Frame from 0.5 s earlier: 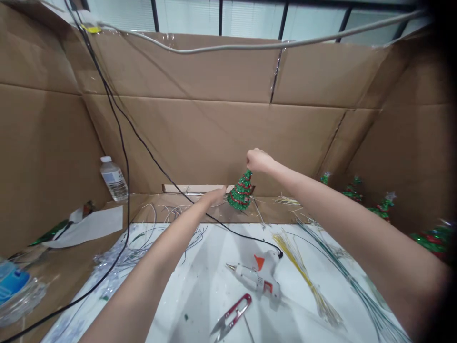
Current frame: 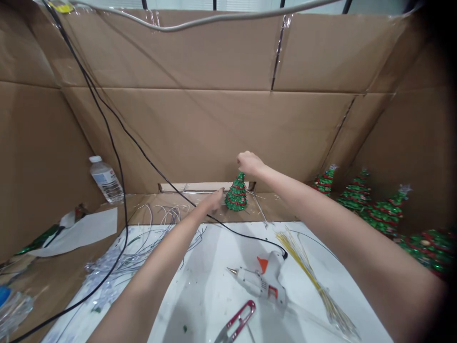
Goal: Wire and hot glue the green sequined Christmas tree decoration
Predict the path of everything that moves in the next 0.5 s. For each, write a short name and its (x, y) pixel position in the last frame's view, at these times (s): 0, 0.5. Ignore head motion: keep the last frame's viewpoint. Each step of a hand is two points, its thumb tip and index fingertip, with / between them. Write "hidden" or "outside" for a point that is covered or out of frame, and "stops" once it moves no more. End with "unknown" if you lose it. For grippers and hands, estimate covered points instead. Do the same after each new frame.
left hand: (228, 199)/(226, 194) (220, 209)/(220, 192)
right hand: (235, 168)/(237, 163) (244, 175)/(241, 170)

